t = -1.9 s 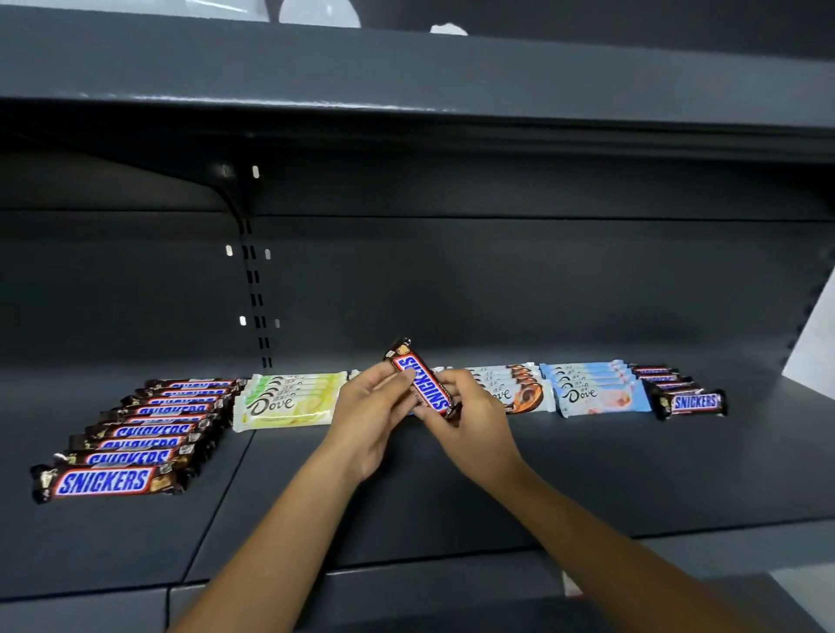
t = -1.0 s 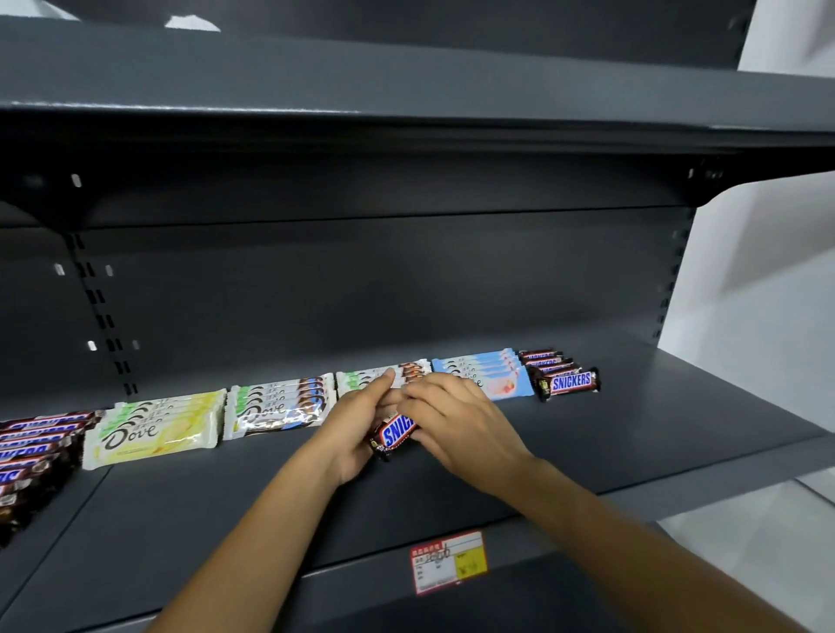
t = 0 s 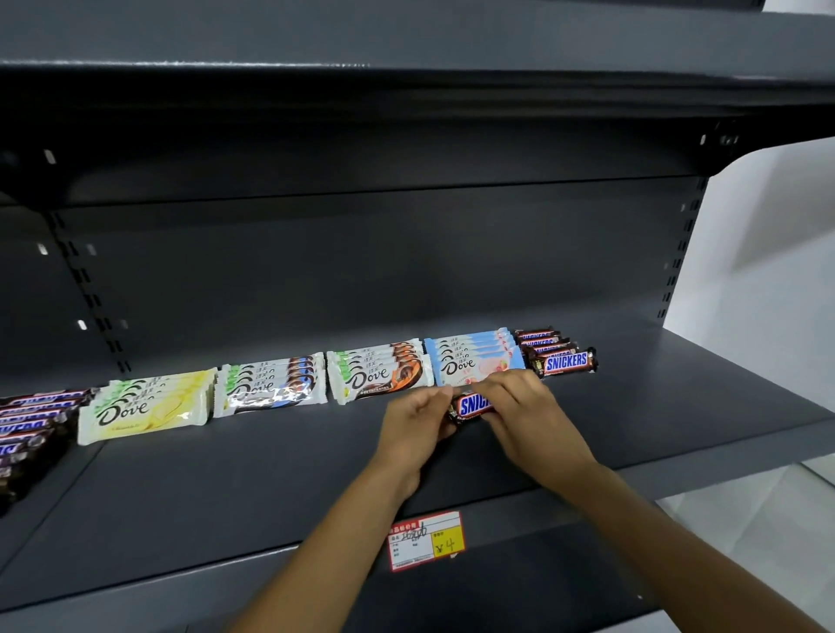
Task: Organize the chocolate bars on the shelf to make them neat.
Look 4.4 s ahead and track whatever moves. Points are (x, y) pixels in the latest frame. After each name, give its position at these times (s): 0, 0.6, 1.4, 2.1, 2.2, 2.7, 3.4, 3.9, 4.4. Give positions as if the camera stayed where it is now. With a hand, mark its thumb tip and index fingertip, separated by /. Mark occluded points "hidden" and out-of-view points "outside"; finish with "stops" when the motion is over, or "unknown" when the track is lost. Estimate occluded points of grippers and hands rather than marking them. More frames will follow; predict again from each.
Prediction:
Snickers bar: (480, 403) (522, 392) (571, 373) (572, 376) (575, 377) (583, 382) (578, 382) (578, 381) (587, 380)
left hand: (449, 387)/(467, 392) (486, 376)/(504, 380) (553, 369)/(534, 359) (558, 373)/(528, 347) (565, 378)/(540, 352) (573, 387)/(552, 367) (574, 382)/(552, 364) (574, 381)/(550, 361) (577, 387)/(559, 368)
right hand: (486, 419)/(475, 388) (532, 406)/(528, 371) (581, 375)/(580, 351) (583, 377)/(579, 346) (585, 379)/(578, 350) (595, 344)/(582, 337) (586, 349)/(566, 339) (583, 353)/(571, 346) (581, 386)/(561, 350)

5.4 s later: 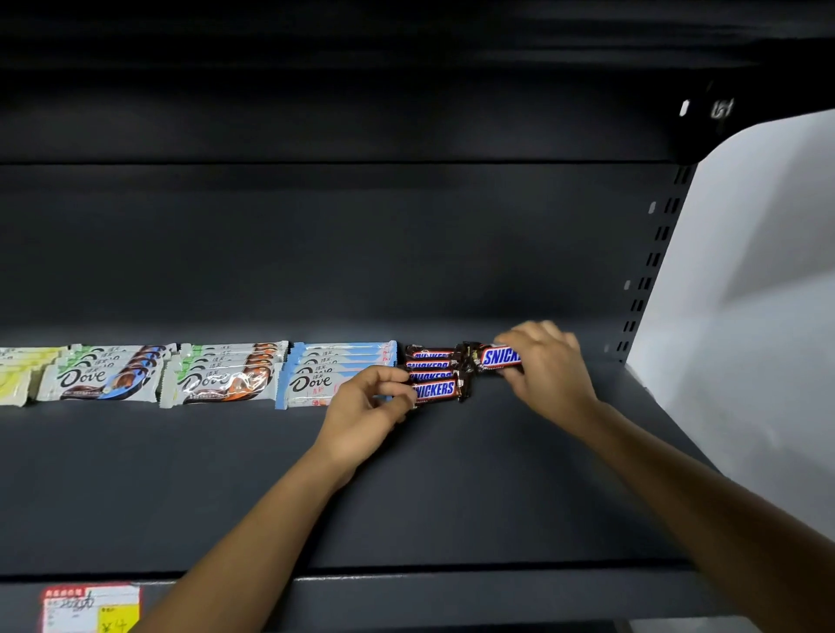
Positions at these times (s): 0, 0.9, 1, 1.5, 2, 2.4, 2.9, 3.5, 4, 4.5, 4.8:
Snickers bar: (504, 356) (500, 360) (498, 369) (498, 374) (494, 368) (502, 364) (501, 366) (495, 364) (501, 367) stops
left hand: (413, 393)/(411, 378) (415, 405)/(418, 391) (413, 406)/(417, 392) (414, 408)/(419, 396) (414, 410)/(419, 400) (412, 412)/(417, 401) (411, 412)/(418, 404) (419, 411)/(430, 385) (428, 412)/(435, 382) (437, 402)/(432, 368) (414, 413)/(414, 369)
right hand: (504, 373)/(499, 347) (501, 376)/(493, 342) (497, 384)/(490, 345) (501, 377)/(495, 358) (494, 372)/(490, 348) (505, 369)/(496, 348) (501, 374)/(497, 343) (478, 355)/(465, 337) (507, 360)/(493, 349) (505, 356)/(497, 344) (474, 395)/(469, 390)

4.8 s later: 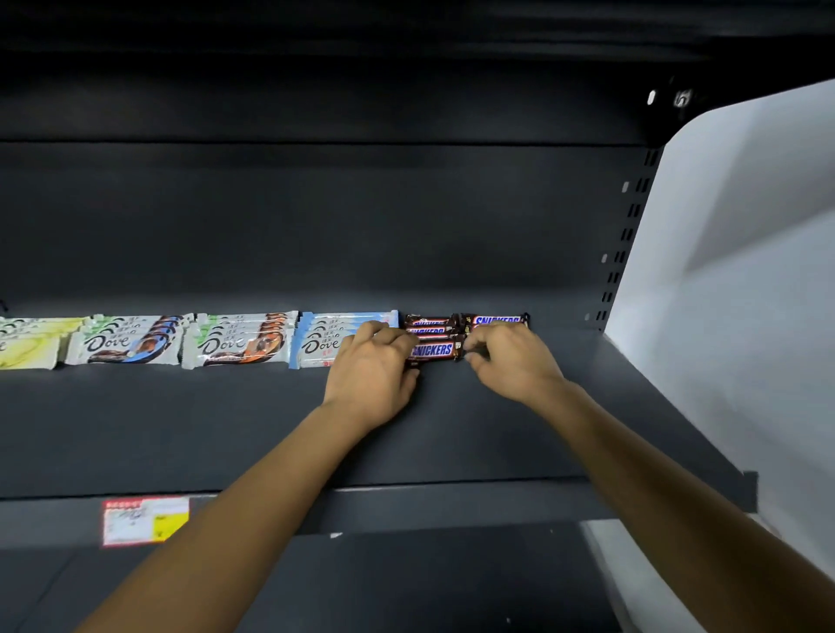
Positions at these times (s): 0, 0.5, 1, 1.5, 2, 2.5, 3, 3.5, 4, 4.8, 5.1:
white and blue Dove bar: hidden (272, 536) (272, 536) (272, 536) (272, 536) (287, 511) (288, 534) (264, 602) outside (117, 407) (116, 395)
white and brown Dove bar: hidden (343, 523) (343, 523) (343, 523) (343, 523) (351, 517) (346, 545) (325, 607) outside (247, 414) (234, 383)
left hand: (418, 364)/(417, 327) (299, 462)/(308, 419) (212, 563)/(254, 537) (234, 598)/(266, 565) (295, 550)/(308, 514) (326, 519)/(318, 505) (297, 548)/(279, 528) (268, 622)/(274, 573) outside/(168, 599) (107, 439)/(121, 384) (87, 436)/(110, 386)
right hand: (470, 350)/(465, 346) (354, 451)/(348, 445) (284, 551)/(277, 552) (320, 595)/(319, 571) (365, 543)/(359, 508) (369, 523)/(347, 493) (357, 548)/(358, 526) (352, 625)/(350, 580) outside/(279, 602) (320, 428)/(307, 377) (295, 404)/(283, 354)

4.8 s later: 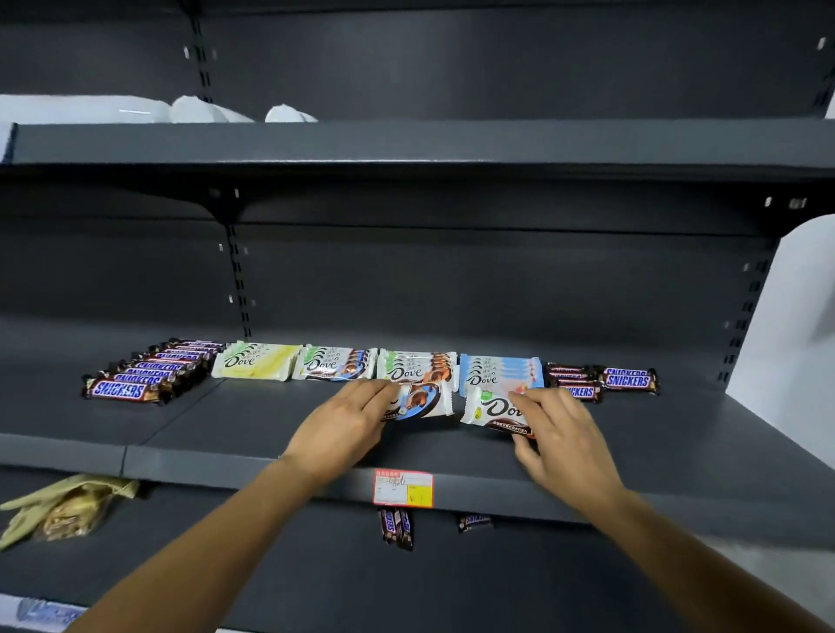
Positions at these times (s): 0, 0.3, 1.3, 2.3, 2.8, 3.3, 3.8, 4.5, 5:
white and blue Dove bar: (410, 401) (383, 399) (336, 375) (338, 377) (339, 379) (335, 374) stops
white and brown Dove bar: (508, 411) (481, 393) (409, 379) (414, 382) (415, 384) (420, 385) (419, 383) stops
left hand: (372, 428)/(390, 389) (343, 428)/(365, 392) (315, 376)/(335, 360) (311, 380)/(333, 363) (310, 382)/(332, 366) (343, 379)/(352, 368) (381, 408)/(387, 387) (382, 404)/(386, 374) (397, 411)/(402, 380)
right hand: (521, 438)/(516, 396) (490, 420)/(486, 380) (427, 404)/(417, 377) (418, 397)/(412, 379) (414, 393)/(409, 376) (437, 394)/(435, 358) (431, 389)/(433, 359) (424, 394)/(426, 365) (411, 417)/(419, 398)

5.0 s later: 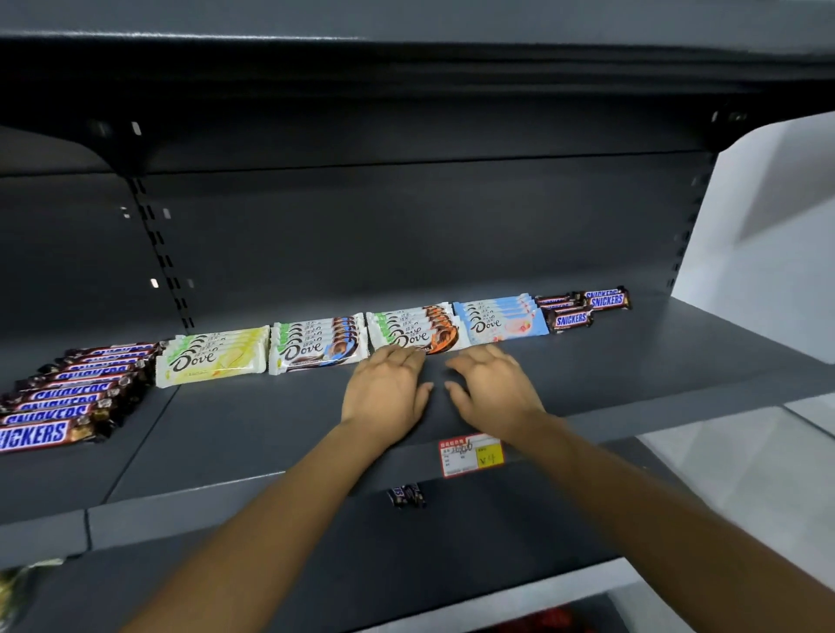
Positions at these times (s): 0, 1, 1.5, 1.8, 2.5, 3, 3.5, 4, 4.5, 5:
Snickers bar with Chinese lettering: (415, 496) (415, 496) (415, 496) (415, 496) (408, 477) (440, 489) (459, 529) (511, 529) (601, 460) (566, 359)
small Snickers bar: hidden hidden (486, 471) (486, 471) (473, 467) (472, 475) (501, 525) (567, 529) (667, 456) (631, 355)
left hand: (431, 375)/(423, 340) (540, 511)/(546, 483) (470, 560)/(468, 536) (429, 548)/(419, 523) (428, 492)/(411, 477) (437, 503)/(431, 483) (454, 544)/(449, 519) (498, 550)/(501, 512) (590, 485)/(596, 446) (568, 383)/(556, 327)
right hand: (447, 377)/(445, 355) (581, 510)/(564, 491) (551, 550)/(544, 529) (510, 540)/(505, 513) (483, 490)/(471, 456) (473, 479)/(471, 463) (501, 542)/(498, 518) (565, 534)/(563, 510) (659, 474)/(660, 434) (622, 367)/(620, 340)

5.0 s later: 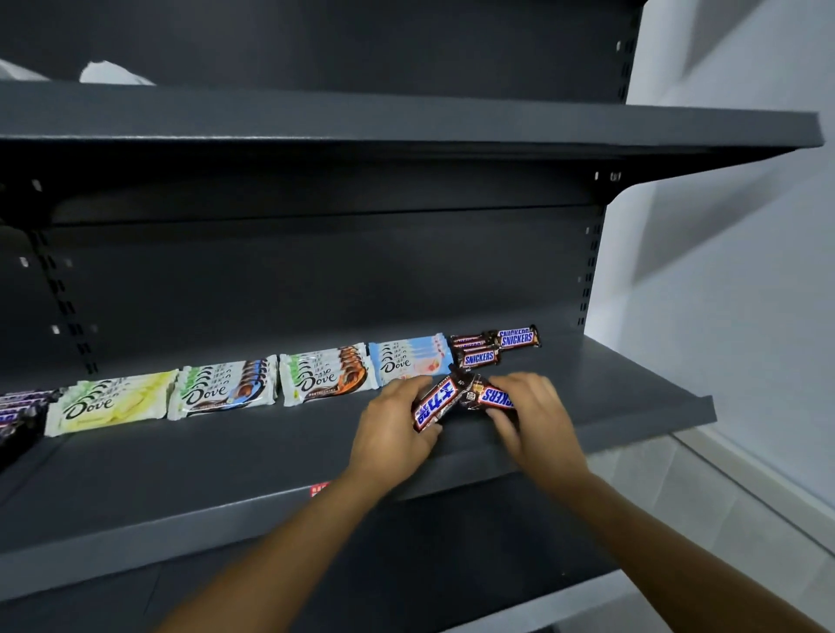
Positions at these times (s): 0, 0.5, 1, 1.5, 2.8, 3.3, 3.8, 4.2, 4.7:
Snickers bar with Chinese lettering: (437, 402) (447, 361) (480, 351) (454, 343) (460, 346) (478, 332) (491, 324) (501, 328) (508, 334)
small Snickers bar: (496, 397) (470, 367) (497, 369) (500, 362) (483, 364) (487, 362) (492, 359) hidden hidden
left hand: (439, 425)/(431, 371) (456, 372)/(464, 368) (484, 359)/(490, 352) (461, 351)/(457, 345) (455, 347)/(464, 340) (470, 333)/(470, 331) (483, 345)/(485, 325) (491, 351)/(487, 335) (511, 365)/(508, 346)
right hand: (490, 409)/(491, 382) (466, 381)/(473, 374) (504, 375)/(490, 350) (503, 373)/(500, 355) (482, 366)/(483, 345) (479, 353)/(479, 331) (492, 346)/(484, 325) (500, 350)/(488, 338) (490, 349)/(489, 324)

